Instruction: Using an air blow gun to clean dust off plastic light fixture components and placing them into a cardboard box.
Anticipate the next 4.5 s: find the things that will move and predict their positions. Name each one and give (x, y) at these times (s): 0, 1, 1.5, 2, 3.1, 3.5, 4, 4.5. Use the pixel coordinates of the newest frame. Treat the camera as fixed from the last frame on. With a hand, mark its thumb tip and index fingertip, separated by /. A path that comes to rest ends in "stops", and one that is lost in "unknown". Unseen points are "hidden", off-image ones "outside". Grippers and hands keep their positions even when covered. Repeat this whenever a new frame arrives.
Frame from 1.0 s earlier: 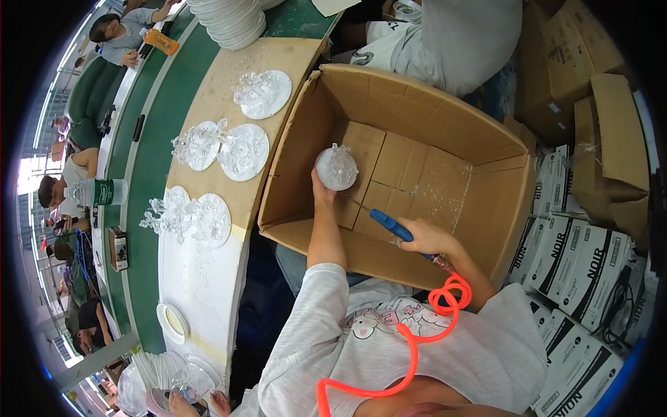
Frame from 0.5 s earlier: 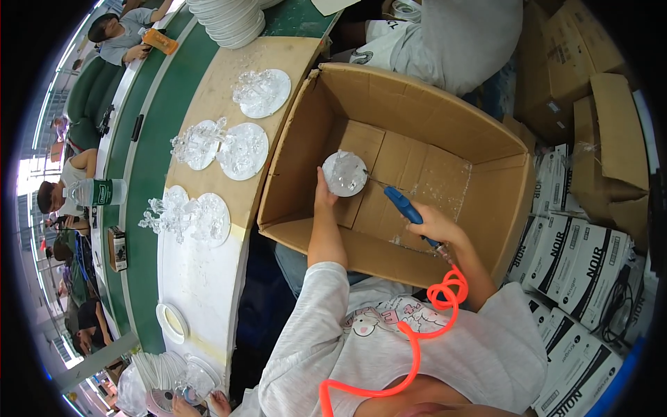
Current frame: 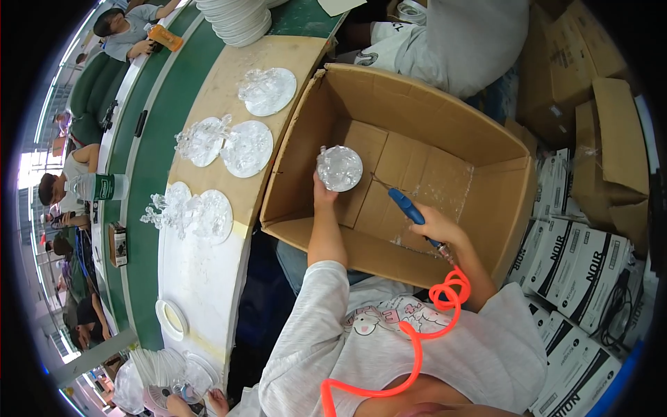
clear crystal ornament on round base: (340, 168) (209, 298) (233, 331) (243, 330) (199, 300) (183, 276) (183, 274) (199, 273)
white plastic ring base: (172, 319) (172, 319) (172, 319) (172, 319) (187, 316) (209, 307) (209, 307) (216, 281)
left hand: (317, 166)/(329, 159) (203, 328)/(197, 305) (225, 349)/(218, 333) (229, 350)/(224, 334) (196, 333)/(192, 326) (202, 330)/(195, 329) (221, 310)/(209, 301) (237, 286)/(195, 295)
right hand: (411, 229)/(413, 219) (319, 193)/(330, 197) (321, 189)/(323, 170) (239, 354)/(211, 357) (184, 281)/(181, 264) (168, 263)/(167, 248) (168, 258)/(167, 244) (178, 259)/(174, 247)

